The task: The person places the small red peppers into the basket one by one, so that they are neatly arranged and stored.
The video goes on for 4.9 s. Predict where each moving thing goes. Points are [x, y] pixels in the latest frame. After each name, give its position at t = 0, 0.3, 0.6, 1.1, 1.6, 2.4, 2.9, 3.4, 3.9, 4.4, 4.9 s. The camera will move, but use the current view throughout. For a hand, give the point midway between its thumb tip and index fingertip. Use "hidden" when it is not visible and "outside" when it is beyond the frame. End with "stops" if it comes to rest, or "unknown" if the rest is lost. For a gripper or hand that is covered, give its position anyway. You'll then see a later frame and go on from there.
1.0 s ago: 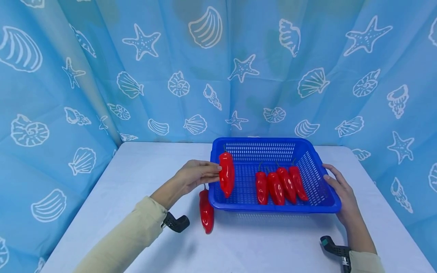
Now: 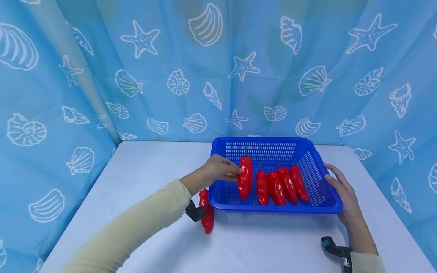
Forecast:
small red pepper: [246, 177] [249, 177] [250, 179] [250, 183] [249, 186] [243, 186] stops
left hand: [243, 169] [246, 170] [248, 172] [248, 176] [247, 177] [246, 166] [236, 162] [218, 162] [208, 171] [201, 181] [200, 190]

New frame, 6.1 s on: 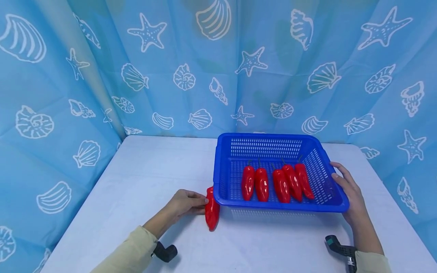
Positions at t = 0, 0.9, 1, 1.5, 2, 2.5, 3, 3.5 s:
small red pepper: [212, 209] [200, 195] [198, 193] [196, 186] [203, 178] [212, 171] [221, 170] [229, 171]
left hand: [211, 197] [198, 186] [197, 184] [195, 176] [201, 169] [210, 164] [217, 161] [226, 161]

